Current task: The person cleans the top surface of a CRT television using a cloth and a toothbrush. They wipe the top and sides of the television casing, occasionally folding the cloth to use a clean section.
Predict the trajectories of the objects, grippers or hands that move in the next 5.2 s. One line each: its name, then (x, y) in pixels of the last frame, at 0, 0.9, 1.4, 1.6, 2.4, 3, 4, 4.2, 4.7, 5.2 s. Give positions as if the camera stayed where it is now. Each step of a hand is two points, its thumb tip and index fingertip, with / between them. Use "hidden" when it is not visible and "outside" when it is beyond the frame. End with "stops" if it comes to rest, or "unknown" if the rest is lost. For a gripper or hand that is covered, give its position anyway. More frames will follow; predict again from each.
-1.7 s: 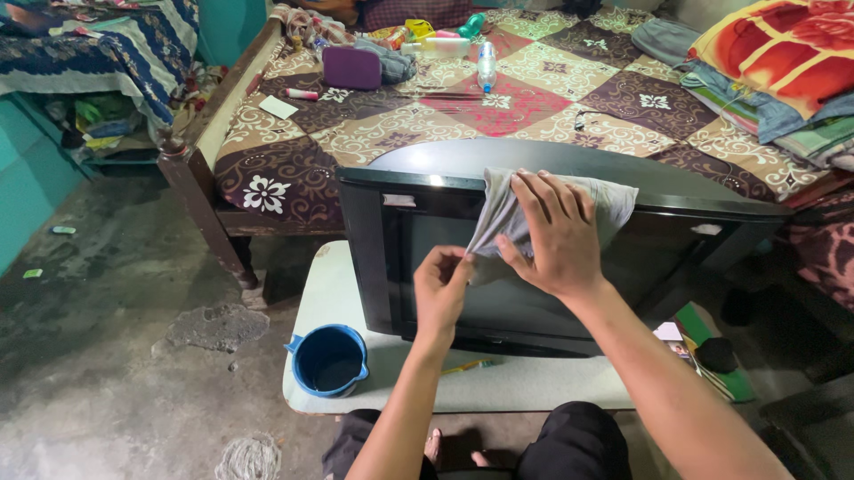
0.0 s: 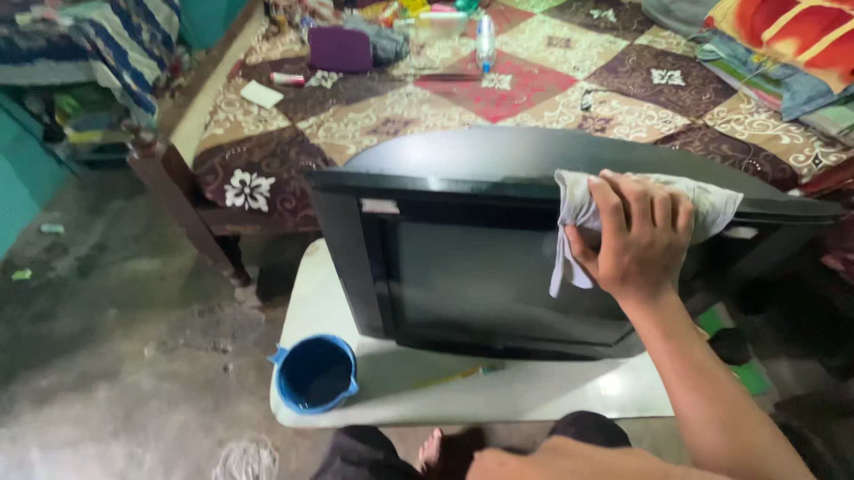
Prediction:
light grey cloth: (638, 216) (640, 198) (556, 196) (593, 188) (508, 191) (665, 196) (719, 194) (740, 197) (485, 189) (721, 201)
left hand: (511, 426)/(501, 434) (683, 389)/(669, 372) (451, 140)/(427, 114) (442, 131)/(425, 101) (431, 107)/(422, 85) (428, 115)/(410, 99) (421, 115)/(406, 114) (425, 118)/(410, 114) (414, 108)/(406, 106) (413, 112)/(405, 111)
right hand: (566, 214)/(596, 173) (571, 199)/(597, 164) (482, 189)/(508, 154) (516, 184)/(545, 146) (440, 174)/(465, 147) (604, 157)/(621, 153) (662, 194)/(694, 173) (712, 190)/(737, 179) (412, 177)/(447, 153) (670, 192)/(688, 170)

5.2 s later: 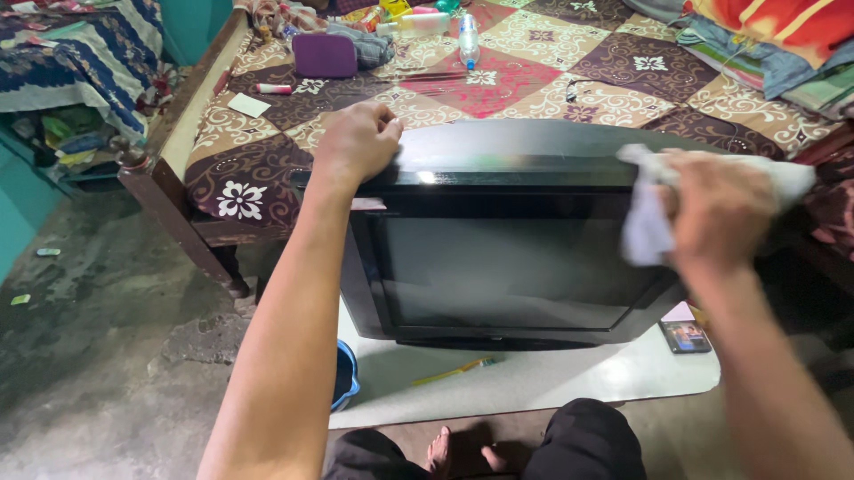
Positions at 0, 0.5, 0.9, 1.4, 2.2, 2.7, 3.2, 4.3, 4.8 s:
light grey cloth: (701, 193) (602, 190) (526, 192) (728, 184) (585, 152) (636, 144) (507, 152) (532, 159) (657, 163)
left hand: (403, 125)/(395, 124) (407, 128)/(399, 127) (395, 115)/(388, 117) (409, 126)/(398, 128) (399, 126)/(391, 126) (412, 133)/(398, 131) (388, 85)/(380, 114) (441, 156)/(437, 125) (438, 158)/(430, 127)
right hand: (652, 187)/(668, 166) (529, 176)/(556, 157) (467, 180)/(482, 152) (693, 153)/(694, 148) (523, 143)/(529, 113) (577, 129)/(589, 113) (458, 148)/(463, 121) (497, 156)/(499, 125) (625, 145)/(622, 127)

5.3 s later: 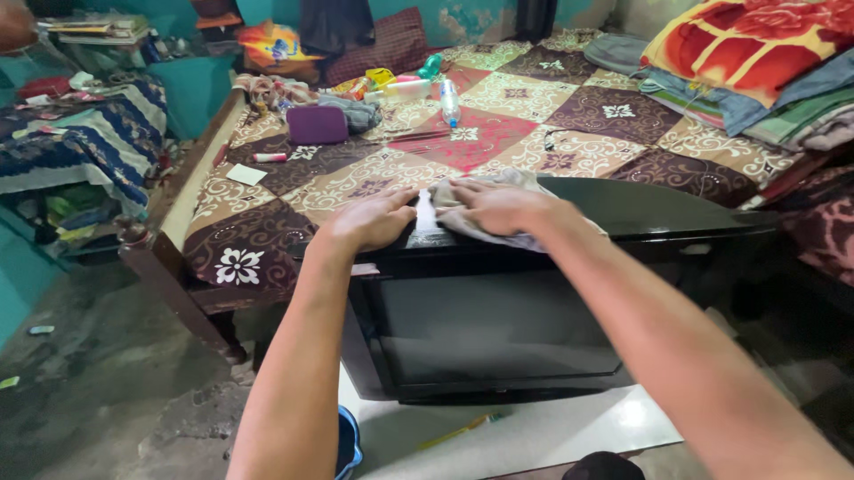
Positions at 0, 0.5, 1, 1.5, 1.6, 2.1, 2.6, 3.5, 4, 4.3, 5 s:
light grey cloth: (491, 209) (639, 208) (521, 204) (696, 216) (648, 215) (501, 200) (711, 209) (542, 202) (638, 205) (515, 198) (578, 197)
left hand: (413, 210)/(416, 186) (414, 210)/(414, 186) (414, 212)/(417, 185) (408, 213)/(411, 187) (409, 212)/(410, 186) (410, 209)/(412, 186) (413, 211)/(414, 186) (417, 211)/(416, 192) (399, 198)/(399, 204) (372, 170)/(371, 183) (351, 156)/(367, 161)
right hand: (459, 212)/(458, 183) (590, 190)/(585, 170) (491, 205)/(490, 180) (634, 197)/(640, 180) (597, 197)/(597, 177) (495, 210)/(471, 184) (687, 203)/(659, 192) (523, 217)/(506, 213) (611, 206)/(597, 191) (473, 206)/(479, 177) (550, 198)/(545, 180)

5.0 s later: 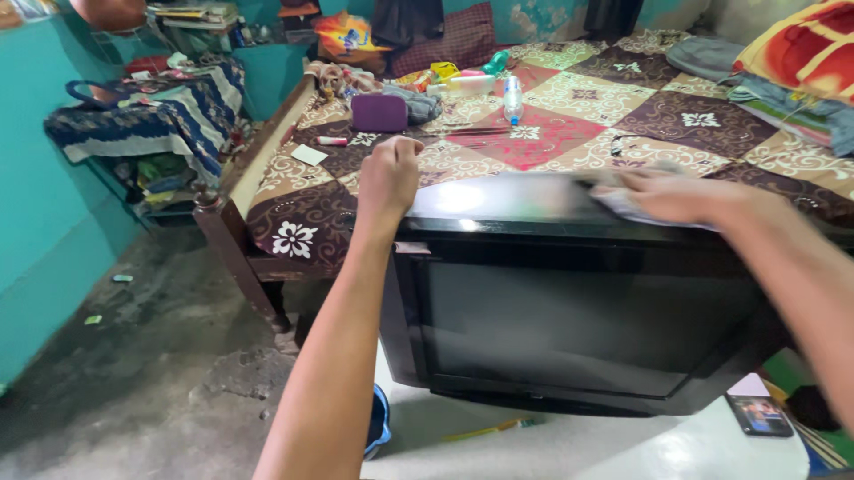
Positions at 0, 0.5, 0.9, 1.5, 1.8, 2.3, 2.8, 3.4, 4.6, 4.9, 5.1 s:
light grey cloth: (640, 199) (653, 202) (451, 192) (463, 200) (649, 209) (736, 227) (497, 205) (719, 194) (742, 209) (805, 243) (715, 250)
left hand: (404, 137)/(419, 145) (382, 134)/(400, 131) (388, 133)/(386, 120) (396, 134)/(389, 130) (404, 136)/(396, 139) (440, 163)/(431, 168) (431, 173)/(433, 157) (428, 175)/(430, 166) (425, 182)/(427, 168) stops
right hand: (609, 198)/(605, 179) (612, 186)/(608, 175) (423, 209)/(415, 203) (445, 210)/(424, 205) (630, 229)/(599, 192) (708, 234)/(672, 200) (453, 206)/(440, 189) (686, 187)/(707, 182) (716, 216)/(702, 197) (787, 232)/(790, 213) (691, 245)/(697, 225)

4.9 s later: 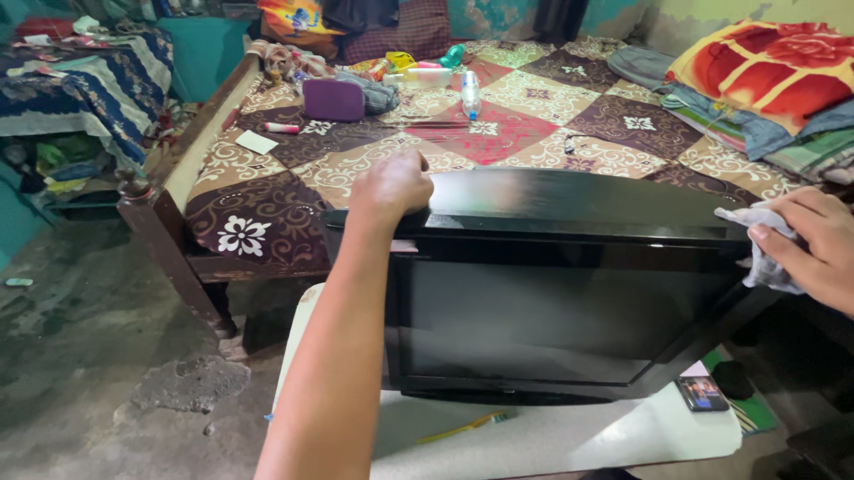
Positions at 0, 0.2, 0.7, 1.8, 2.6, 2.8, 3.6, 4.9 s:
light grey cloth: (767, 244) (699, 249) (486, 209) (456, 184) (655, 192) (607, 194) (659, 201) (430, 202)
left hand: (421, 179)/(421, 166) (419, 178)/(420, 164) (407, 103)/(383, 109) (383, 95)/(350, 90) (452, 184)/(445, 165) (450, 186)/(447, 166) (421, 161)/(420, 162) (350, 104)/(360, 109)
right hand: (753, 234)/(754, 217) (679, 245)/(681, 226) (437, 203)/(411, 192) (427, 189)/(416, 174) (641, 187)/(635, 174) (571, 188)/(556, 171) (658, 198)/(645, 179) (399, 205)/(371, 203)

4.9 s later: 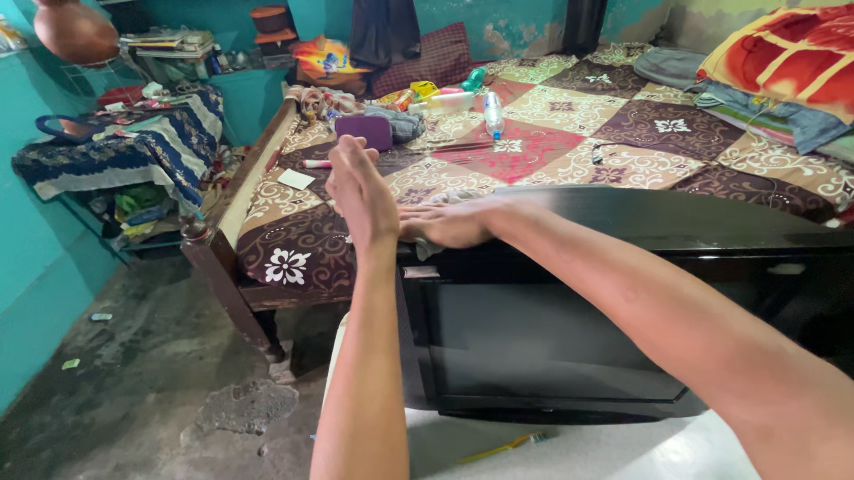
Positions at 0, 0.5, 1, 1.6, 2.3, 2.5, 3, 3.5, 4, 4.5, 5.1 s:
light grey cloth: (440, 227) (673, 220) (764, 226) (525, 198) (636, 214) (727, 208) (736, 210) (730, 206) (714, 201) stops
left hand: (352, 143)/(366, 145) (402, 146)/(392, 158) (420, 149)/(403, 157) (443, 157)/(416, 164) (422, 146)/(411, 159) (442, 163)/(426, 184) (477, 194)/(465, 195) (548, 163)/(530, 180) (556, 165)/(516, 200) (544, 156)/(524, 199) (549, 157)/(536, 172)
right hand: (409, 232)/(384, 231) (673, 231)/(635, 209) (767, 219)/(739, 212) (487, 198)/(472, 190) (660, 227)/(610, 220) (741, 215)/(704, 214) (712, 218)/(701, 202) (706, 212)/(700, 200) (688, 185)/(684, 187) stops

